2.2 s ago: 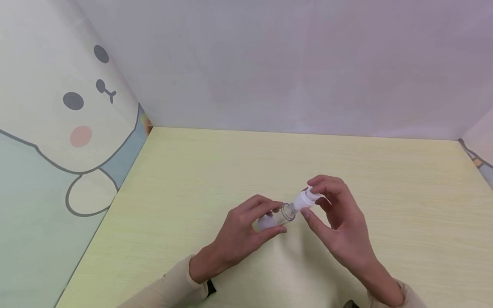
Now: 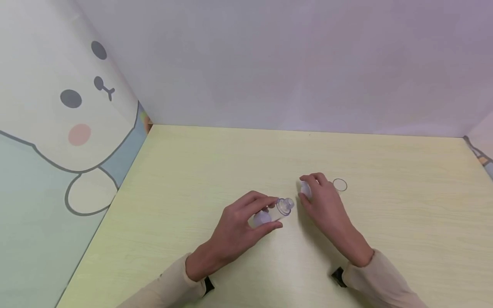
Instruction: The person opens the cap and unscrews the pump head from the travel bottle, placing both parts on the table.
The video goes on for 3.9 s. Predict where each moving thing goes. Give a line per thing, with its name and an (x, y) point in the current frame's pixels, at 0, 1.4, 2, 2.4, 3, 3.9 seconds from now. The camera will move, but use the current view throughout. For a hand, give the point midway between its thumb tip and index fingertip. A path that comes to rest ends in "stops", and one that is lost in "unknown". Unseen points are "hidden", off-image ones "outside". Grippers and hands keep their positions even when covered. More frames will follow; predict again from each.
clear travel bottle: (273, 211) (275, 206) (273, 191) (275, 187) (275, 180) (269, 179)
left hand: (281, 217) (281, 212) (280, 198) (281, 192) (280, 183) (273, 181)
right hand: (304, 188) (311, 190) (319, 202) (328, 210) (331, 220) (330, 224)

